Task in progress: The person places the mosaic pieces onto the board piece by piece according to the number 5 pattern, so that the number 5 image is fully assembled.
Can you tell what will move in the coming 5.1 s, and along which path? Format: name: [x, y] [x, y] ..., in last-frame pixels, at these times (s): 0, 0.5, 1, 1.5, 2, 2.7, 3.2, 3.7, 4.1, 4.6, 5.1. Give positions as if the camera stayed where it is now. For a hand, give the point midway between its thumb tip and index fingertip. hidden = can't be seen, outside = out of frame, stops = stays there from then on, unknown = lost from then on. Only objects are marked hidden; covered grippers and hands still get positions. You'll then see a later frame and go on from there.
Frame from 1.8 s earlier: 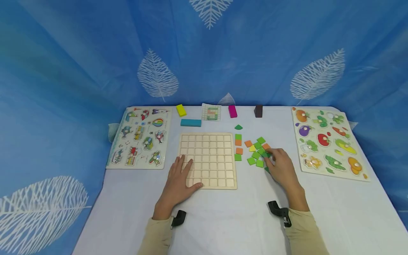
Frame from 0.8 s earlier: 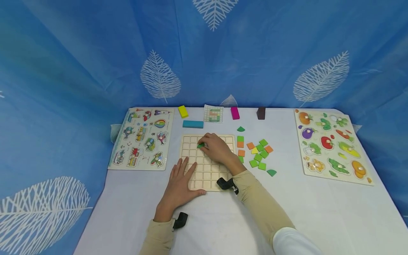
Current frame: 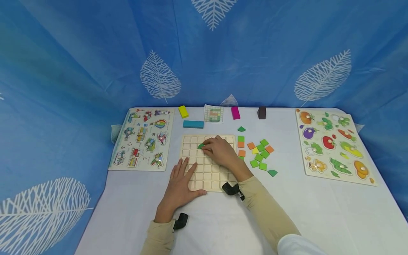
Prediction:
orange square tile: [270, 149] [270, 149] [269, 149] [272, 148] [267, 145] [207, 151] [200, 152] stops
right hand: [203, 151] [237, 149] [273, 149] [275, 149] [268, 146] [207, 154] [200, 156] [201, 156] [207, 157] [244, 151] [245, 155]

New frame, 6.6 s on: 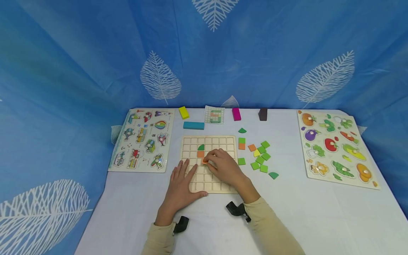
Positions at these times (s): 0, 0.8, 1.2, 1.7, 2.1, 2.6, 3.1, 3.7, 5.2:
orange square tile: [252, 147] [252, 147] [252, 147] [252, 147] [252, 147] [252, 147] [251, 148] [251, 148] [211, 160]
right hand: [207, 164] [201, 165] [200, 165] [201, 165] [203, 166] [207, 165] [245, 150] [253, 149] [212, 162]

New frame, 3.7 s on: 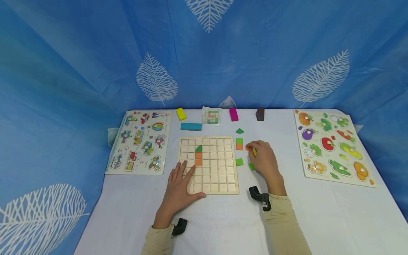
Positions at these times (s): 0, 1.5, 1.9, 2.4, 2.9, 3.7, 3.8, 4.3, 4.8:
orange square tile: [249, 148] [209, 161] stops
orange square tile: [239, 147] [239, 147] [239, 147] [239, 147] [239, 148] [239, 150] [240, 150] [241, 150] [232, 153]
right hand: [250, 149] [210, 163] [206, 166] [206, 166] [226, 155] [242, 153] [243, 153] [243, 152] [235, 154]

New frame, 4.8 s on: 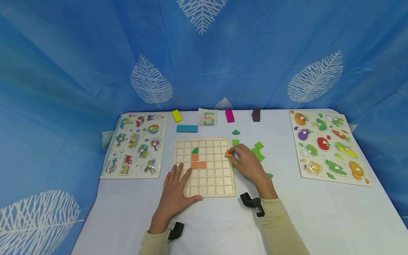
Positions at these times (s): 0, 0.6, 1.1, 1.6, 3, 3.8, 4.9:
orange square tile: [228, 154] [214, 162] [210, 164] stops
right hand: [231, 155] [216, 163] [211, 167] [211, 168] [218, 166] [238, 164] [239, 159]

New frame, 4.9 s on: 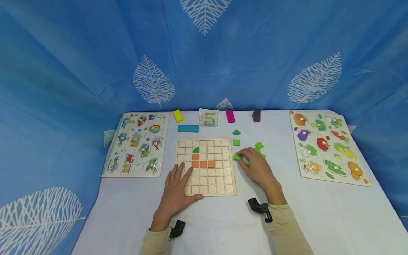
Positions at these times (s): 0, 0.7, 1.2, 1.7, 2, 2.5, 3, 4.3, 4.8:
light green square tile: [237, 157] [209, 152] [203, 150] stops
right hand: [239, 158] [211, 153] [203, 152] [203, 152] [204, 153] [207, 153] [236, 145] stops

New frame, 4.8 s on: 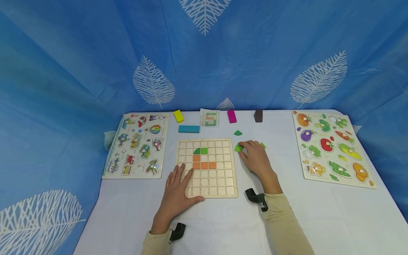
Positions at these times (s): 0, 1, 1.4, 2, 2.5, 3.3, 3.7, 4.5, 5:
light green square tile: [238, 149] [219, 151] [212, 151] stops
right hand: [241, 148] [221, 152] [212, 152] [212, 153] [213, 153] [256, 146] [263, 148] [266, 146] [267, 147]

